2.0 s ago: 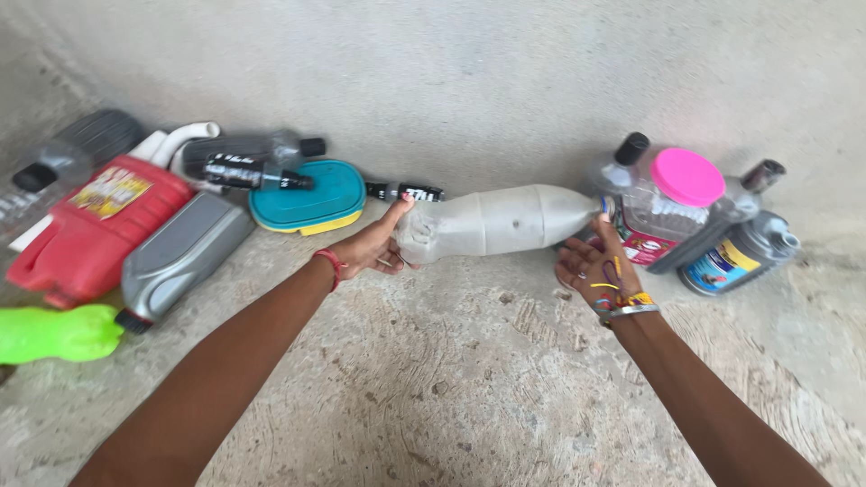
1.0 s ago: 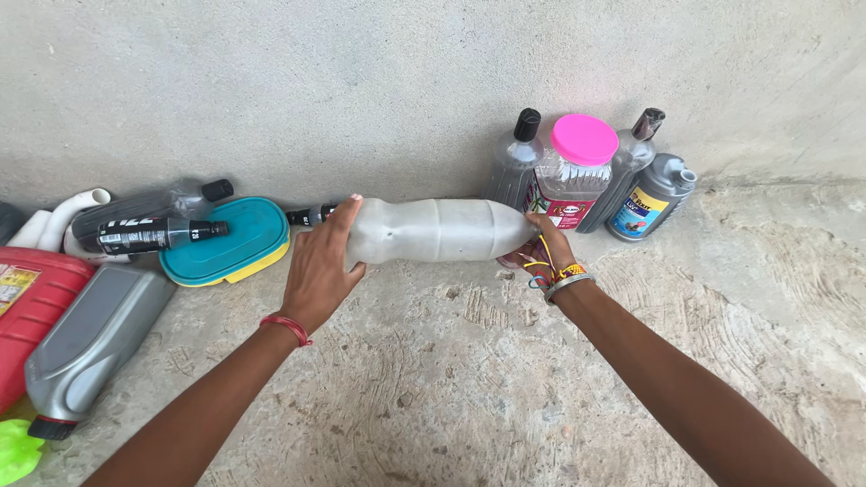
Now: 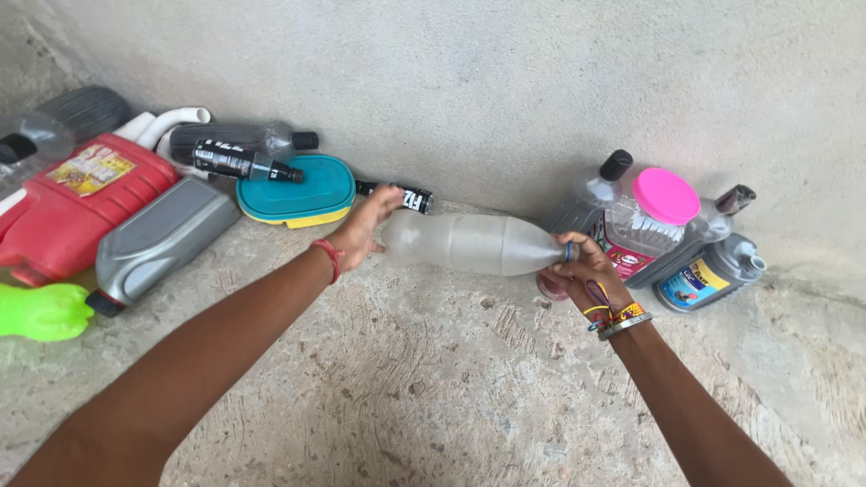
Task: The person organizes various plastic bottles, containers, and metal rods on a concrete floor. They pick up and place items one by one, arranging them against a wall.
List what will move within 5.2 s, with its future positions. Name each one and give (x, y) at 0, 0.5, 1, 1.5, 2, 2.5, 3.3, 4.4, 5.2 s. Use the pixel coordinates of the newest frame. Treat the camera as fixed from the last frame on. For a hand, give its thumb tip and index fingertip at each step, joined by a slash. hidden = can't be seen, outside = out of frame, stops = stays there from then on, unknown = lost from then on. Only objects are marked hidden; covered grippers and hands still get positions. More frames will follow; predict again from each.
large frosted white bottle: (471, 243) (476, 244) (503, 275) (701, 313) (733, 288) (721, 279) (761, 274) (761, 274) (703, 378)
left hand: (398, 191)/(400, 194) (391, 174)/(407, 189) (451, 198)/(472, 227) (541, 259)/(538, 276) (542, 356)/(541, 330) (527, 368)/(534, 344) (495, 336)/(498, 309) (463, 328)/(469, 309) (651, 381)/(684, 358)
right hand: (561, 270)/(565, 244) (561, 267)/(565, 245) (569, 240)/(568, 264) (730, 257)/(769, 257) (763, 280)/(789, 258) (744, 283)/(773, 232) (659, 247)/(671, 206) (558, 309)/(559, 282) (777, 431)/(776, 439)

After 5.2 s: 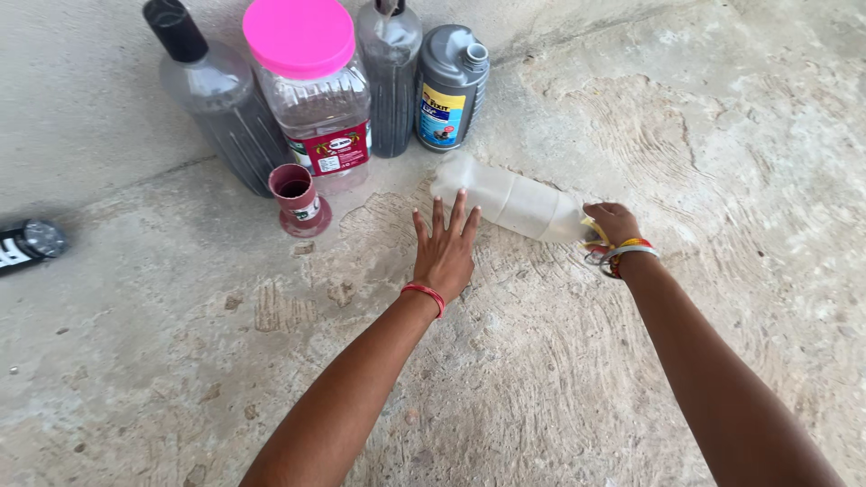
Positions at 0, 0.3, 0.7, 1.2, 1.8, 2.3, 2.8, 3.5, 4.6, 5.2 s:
large frosted white bottle: (511, 200) (490, 177) (417, 152) (411, 146) (411, 146) (411, 146) (299, 315) (475, 112) (434, 130) (424, 156)
left hand: (457, 252)/(473, 207) (445, 257)/(461, 215) (415, 270)/(424, 229) (372, 281)/(380, 244) (332, 306)/(333, 276) (198, 255)/(209, 257) (245, 294)/(261, 315) (400, 249)/(392, 232) (412, 290)/(393, 240) (202, 389)/(203, 338)
right hand: (587, 205)/(592, 208) (571, 175)/(574, 156) (468, 103)/(443, 61) (468, 139)/(528, 108) (554, 177)/(527, 179) (523, 156)/(485, 161) (369, 291)/(356, 238) (434, 186)/(466, 147) (411, 208)/(442, 160) (317, 298)/(319, 274)

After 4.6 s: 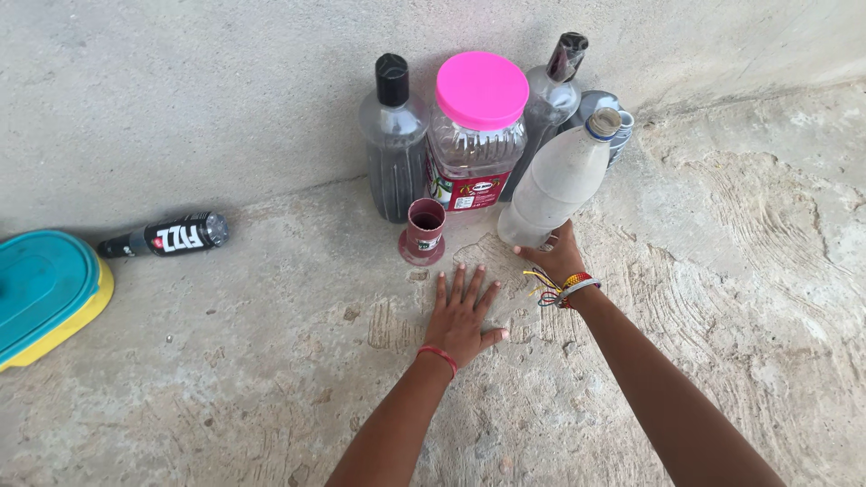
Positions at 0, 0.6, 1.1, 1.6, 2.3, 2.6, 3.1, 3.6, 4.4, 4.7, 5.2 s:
large frosted white bottle: (558, 183) (540, 205) (540, 205) (540, 205) (540, 205) (540, 205) (540, 205) (540, 205) (540, 205) hidden hidden
red plastic jug with yellow label: hidden outside outside outside outside outside outside (21, 362) outside outside outside
small black Fizz bottle: (171, 237) (171, 237) (171, 237) (171, 237) (165, 253) (171, 248) (245, 243) (296, 252) (141, 261) (158, 318) (170, 348)
left hand: (508, 332)/(497, 280) (298, 384)/(308, 335) outside (4, 358)/outside outside outside outside (29, 419)/outside (70, 450)/(43, 412) outside outside
right hand: (515, 251)/(552, 211) (415, 320)/(421, 297) (162, 384)/(121, 347) (210, 261)/(197, 204) (189, 285)/(197, 225) (189, 278)/(208, 227) (264, 270)/(272, 220) (312, 278)/(326, 227) (195, 275)/(196, 221) (197, 306)/(172, 263) (3, 388)/outside

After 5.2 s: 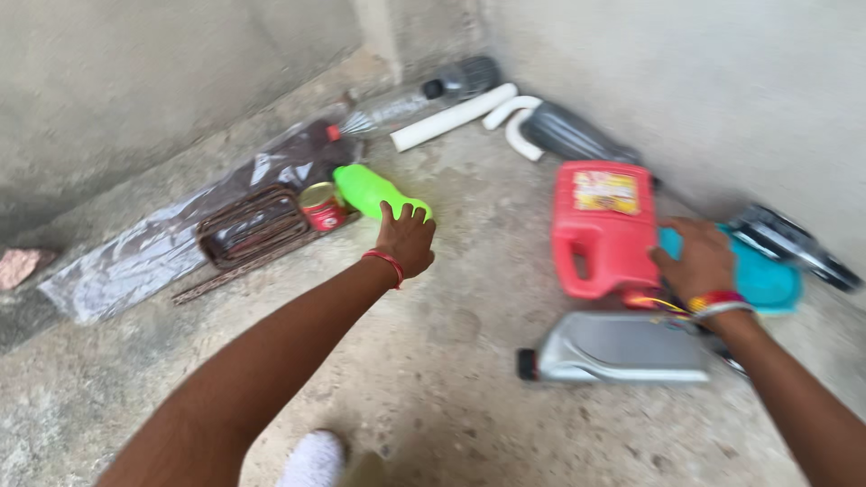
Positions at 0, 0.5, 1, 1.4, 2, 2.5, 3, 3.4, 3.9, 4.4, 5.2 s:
neon green bottle: (376, 193) (376, 193) (462, 220) (692, 153) (703, 216) stops
red tin can with gold lid: (322, 206) (349, 206) (423, 219) (424, 190) (354, 176) stops
clear ribbed bottle with red cap: (388, 112) (388, 112) (388, 112) (388, 112) (429, 99) (471, 130) (516, 177) (641, 225) hidden hidden hidden
smoky grey bottle with black cap: (463, 78) (463, 78) (463, 78) (463, 78) (463, 78) (538, 77) (612, 102) (773, 182) (595, 125) stops
smoky grey bottle with black cap: (579, 139) (579, 139) (579, 139) (579, 139) (579, 139) (579, 139) (579, 139) (579, 139) (579, 139) (605, 123) (587, 159)
curved white pipe: (510, 107) (510, 107) (510, 107) (510, 107) (510, 107) (510, 107) (510, 107) (510, 107) (510, 107) (532, 90) (548, 137)
curved white pipe: (518, 139) (518, 139) (518, 139) (518, 139) (518, 139) (518, 139) (518, 139) (518, 139) (518, 139) (560, 144) (567, 153)
left hand: (426, 256)/(422, 232) (367, 222)/(325, 191) (431, 224)/(403, 193) (429, 205)/(411, 159) (392, 140)/(380, 110) (454, 195)/(447, 144) (484, 243)/(490, 205) (612, 266)/(634, 230) (480, 229)/(480, 185) (458, 221)/(476, 181) (475, 232)/(479, 179)
right hand: (649, 253)/(659, 222) (454, 222)/(460, 189) (465, 241)/(493, 218) (702, 215)/(754, 181) (570, 153)/(603, 133) (528, 142)/(576, 115) (621, 172)/(616, 181) outside (564, 117)/(562, 91) (509, 140)/(536, 100) (514, 192)/(533, 165)

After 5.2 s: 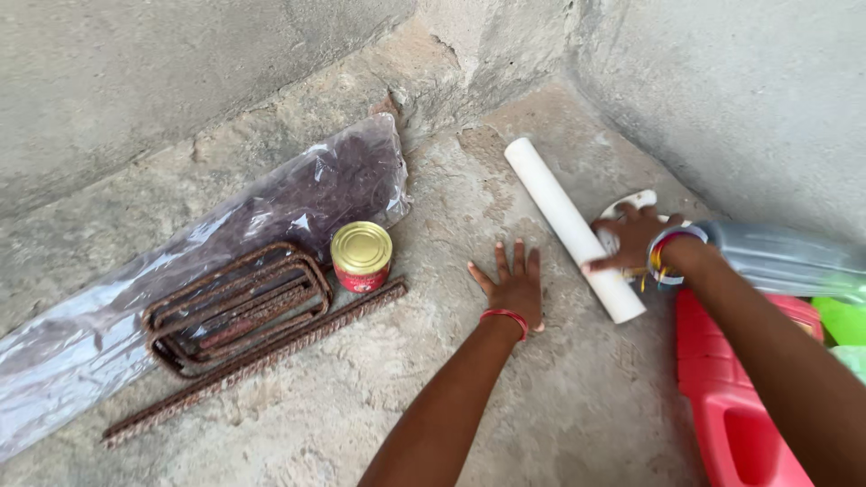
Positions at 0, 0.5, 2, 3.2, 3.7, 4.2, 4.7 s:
smoky grey bottle with black cap: (792, 261) (792, 261) (812, 326) (774, 327) stops
smoky grey bottle with black cap: (685, 245) (686, 285) stops
straight white PVC pipe: (574, 229) (626, 239) (806, 296) stops
curved white pipe: (629, 203) (608, 295) hidden hidden hidden hidden hidden
curved white pipe: (649, 223) (630, 293) hidden hidden hidden hidden hidden
left hand: (537, 329)/(532, 250) (601, 297)/(568, 247) (798, 395)/(824, 351) outside/(829, 466) outside/(835, 472) outside/(829, 470) (865, 429)/outside
right hand: (585, 275)/(592, 226) (653, 402)/(634, 350) (759, 409)/(780, 376) outside outside outside outside

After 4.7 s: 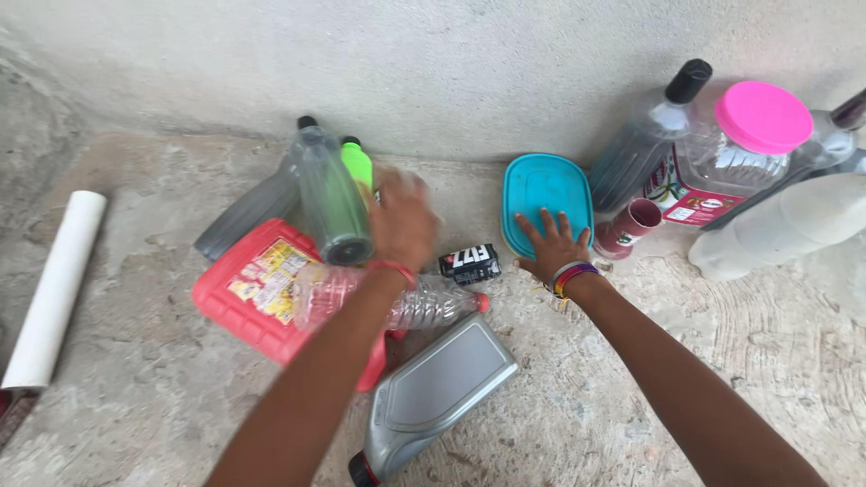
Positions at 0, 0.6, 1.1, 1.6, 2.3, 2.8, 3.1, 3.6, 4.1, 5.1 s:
smoky grey bottle with black cap: (329, 192) (478, 124) (592, 160) (602, 124) (598, 122) (612, 113) (609, 102) (592, 102) stops
smoky grey bottle with black cap: (248, 214) (248, 214) (248, 214) (248, 214) (248, 214) (248, 214) (248, 214) (248, 214) (265, 183) (313, 114)
left hand: (429, 213)/(410, 178) (496, 207)/(442, 158) (527, 293)/(533, 243) (516, 293)/(526, 248) (506, 294)/(513, 245) (495, 296)/(502, 249) (494, 294)/(501, 249) (440, 242)/(428, 204) (279, 219)/(237, 201) (297, 162)/(275, 145)
right hand: (517, 264)/(518, 215) (483, 181)/(488, 169) (550, 210)/(615, 179) (558, 199)/(605, 179) (546, 200)/(554, 206) (551, 189)/(555, 194) (557, 183)/(559, 189) (519, 188)/(527, 197) (435, 193)/(444, 200) (438, 197)/(445, 182)

